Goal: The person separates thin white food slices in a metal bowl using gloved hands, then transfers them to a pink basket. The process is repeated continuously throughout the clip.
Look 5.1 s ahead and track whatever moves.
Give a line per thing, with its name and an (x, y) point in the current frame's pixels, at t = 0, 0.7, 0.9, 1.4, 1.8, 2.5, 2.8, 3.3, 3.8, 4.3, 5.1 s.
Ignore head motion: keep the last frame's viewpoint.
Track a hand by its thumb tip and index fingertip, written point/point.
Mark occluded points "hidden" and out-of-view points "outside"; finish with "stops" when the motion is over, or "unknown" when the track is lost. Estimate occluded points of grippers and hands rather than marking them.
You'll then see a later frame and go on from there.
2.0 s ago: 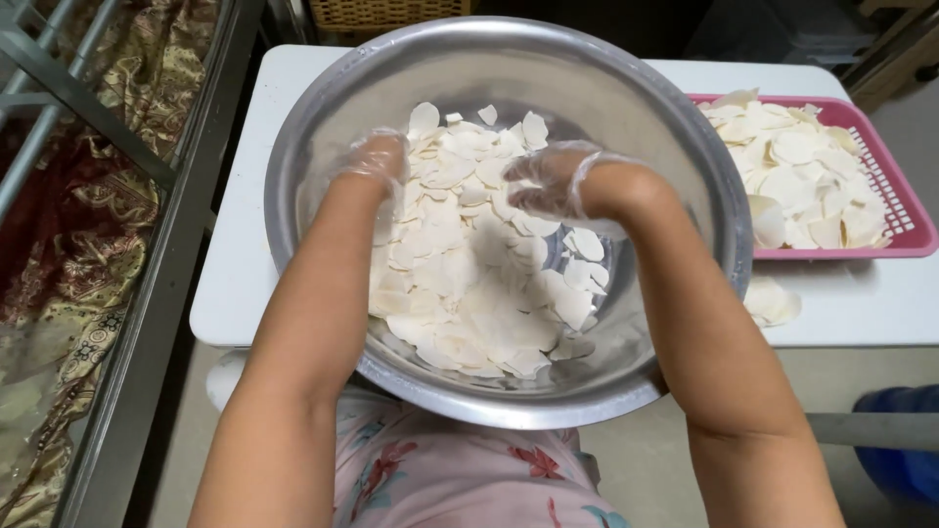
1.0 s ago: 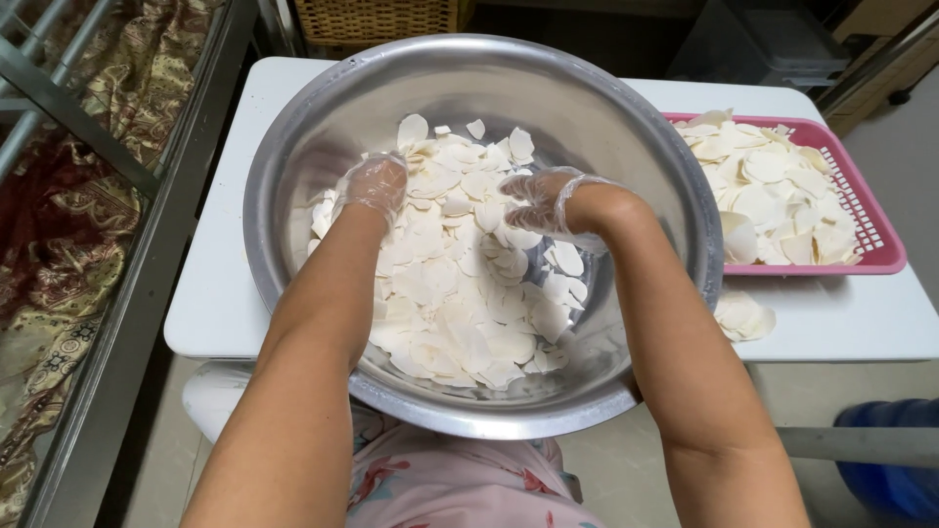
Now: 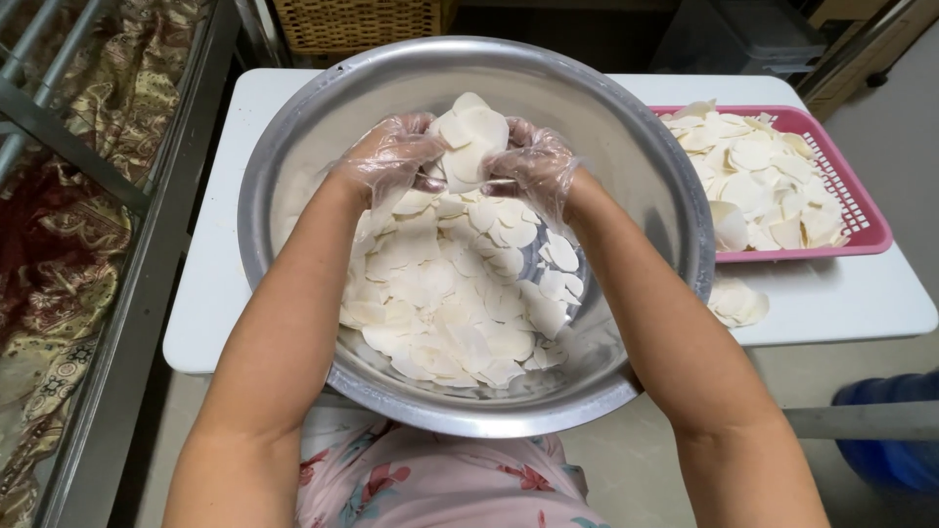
handful of thin white slices: (468, 141) (467, 148) (468, 152) (470, 153) (458, 152) (455, 142) (454, 145) (453, 155) (429, 149) (440, 159) (430, 151)
left hand: (454, 145)/(453, 144) (451, 148)/(465, 120) (452, 151)/(463, 123) (455, 157)/(465, 132) (436, 123)/(442, 123) (442, 141)/(437, 109) (438, 139)/(437, 120) (438, 137)/(447, 149) (419, 87)/(444, 124) (456, 142)/(451, 138) (439, 140)/(466, 130)
right hand: (482, 168)/(480, 134) (485, 154)/(474, 139) (483, 154)/(470, 140) (488, 146)/(473, 141) (481, 188)/(461, 140) (492, 186)/(469, 133) (480, 157)/(477, 158) (460, 152)/(458, 154) (455, 166)/(465, 120) (459, 162)/(456, 123) (517, 122)/(533, 122)

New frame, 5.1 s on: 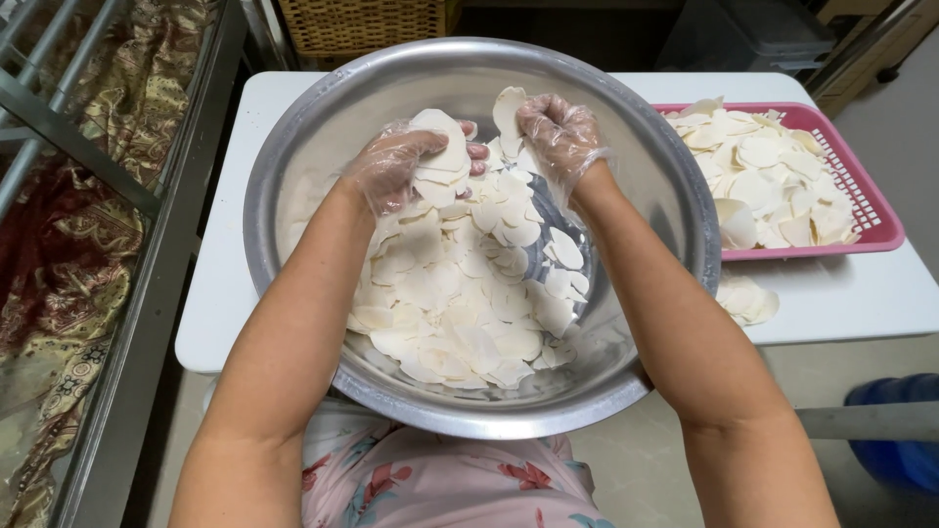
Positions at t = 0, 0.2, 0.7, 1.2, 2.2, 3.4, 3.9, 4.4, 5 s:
handful of thin white slices: (439, 154) (439, 153) (426, 137) (424, 145) (455, 148) (457, 158) (458, 151) (458, 141) (456, 134)
single thin white slice: (508, 114) (503, 113) (657, 206) (790, 286) hidden hidden hidden hidden hidden
left hand: (447, 143)/(474, 132) (450, 143)/(472, 128) (435, 119)/(452, 108) (437, 127)/(449, 111) (462, 139)/(471, 120) (467, 103)/(485, 118) (448, 101)/(468, 106) (447, 157)/(482, 105) (454, 117)/(427, 89)
right hand: (524, 123)/(541, 123) (523, 122)/(525, 122) (834, 236)/(837, 238) (829, 226)/(816, 218) (485, 143)/(486, 123) (477, 166)/(482, 137) (477, 162)/(484, 140) (531, 121)/(539, 96) (499, 150)/(488, 146)

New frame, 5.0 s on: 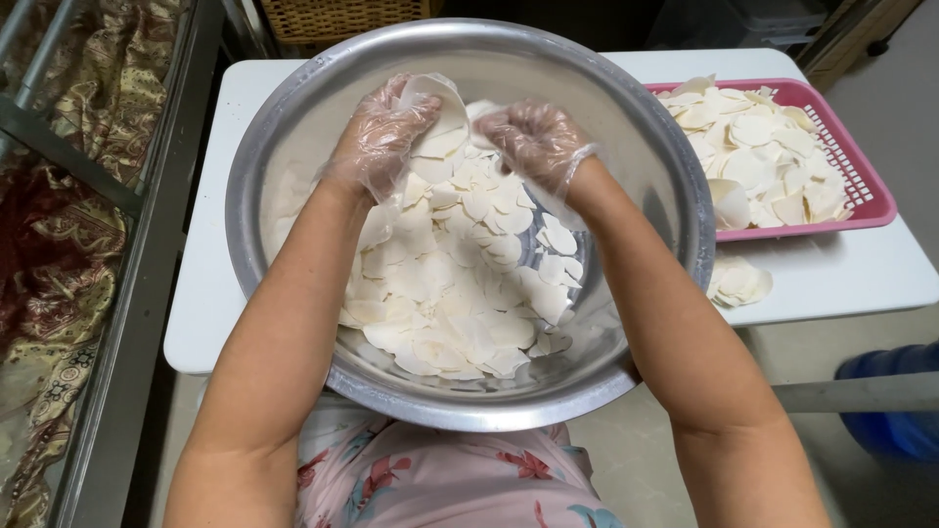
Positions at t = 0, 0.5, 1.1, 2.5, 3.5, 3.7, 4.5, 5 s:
handful of thin white slices: (440, 120) (438, 114) (441, 112) (453, 143) (490, 124) (485, 127) (483, 120) (477, 118)
left hand: (437, 103)/(409, 73) (419, 79)/(407, 71) (385, 67)/(388, 59) (420, 61)/(420, 77) (466, 144)/(504, 76) (442, 123)/(482, 59) (447, 118)/(471, 82) (430, 116)/(447, 97)
right hand: (485, 135)/(474, 132) (462, 150)/(461, 160) (484, 133)/(483, 147) (500, 148)/(500, 151) (508, 125)/(500, 130) (503, 132)/(483, 125) (504, 130)/(474, 125) (513, 129)/(506, 125)

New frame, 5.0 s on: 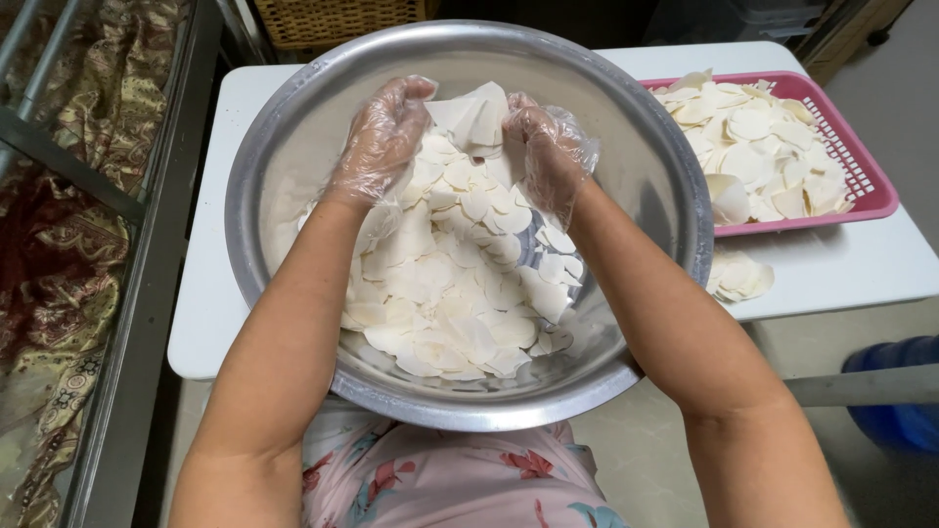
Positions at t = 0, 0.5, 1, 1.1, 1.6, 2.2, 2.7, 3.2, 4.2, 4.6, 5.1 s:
handful of thin white slices: (469, 117) (458, 123) (460, 116) (460, 118) (460, 109) (461, 88) (458, 100) (458, 117) (459, 107) (456, 118) (457, 142)
left hand: (422, 117)/(439, 97) (428, 94)/(453, 98) (458, 135)/(454, 93) (463, 141)/(459, 91) (451, 123)/(439, 110) (403, 92)/(398, 76) (423, 91)/(415, 77) (424, 118)/(418, 101) (413, 89)/(417, 98) (435, 104)/(437, 92) (451, 117)/(437, 75)
right hand: (506, 127)/(500, 124) (484, 127)/(483, 130) (481, 115)/(490, 116) (484, 112)/(487, 114) (484, 117)/(494, 122) (509, 102)/(519, 102) (505, 99)/(516, 95) (503, 117)/(492, 82) (490, 101)/(495, 108) (477, 117)/(480, 100) (464, 137)/(446, 136)

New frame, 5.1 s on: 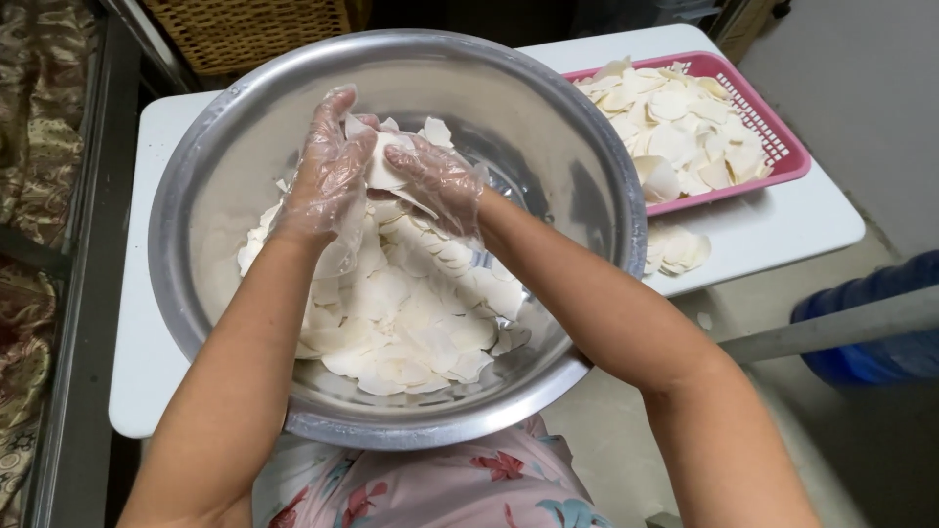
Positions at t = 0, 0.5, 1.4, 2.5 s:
handful of thin white slices: (384, 157) (387, 151) (795, 118) hidden
left hand: (371, 134)/(353, 92) (363, 116)/(340, 80) (300, 95)/(289, 70) (311, 175)/(321, 125)
right hand: (390, 152)/(376, 151) (390, 148)/(414, 123) (797, 83)/(792, 103) (380, 254)/(378, 247)

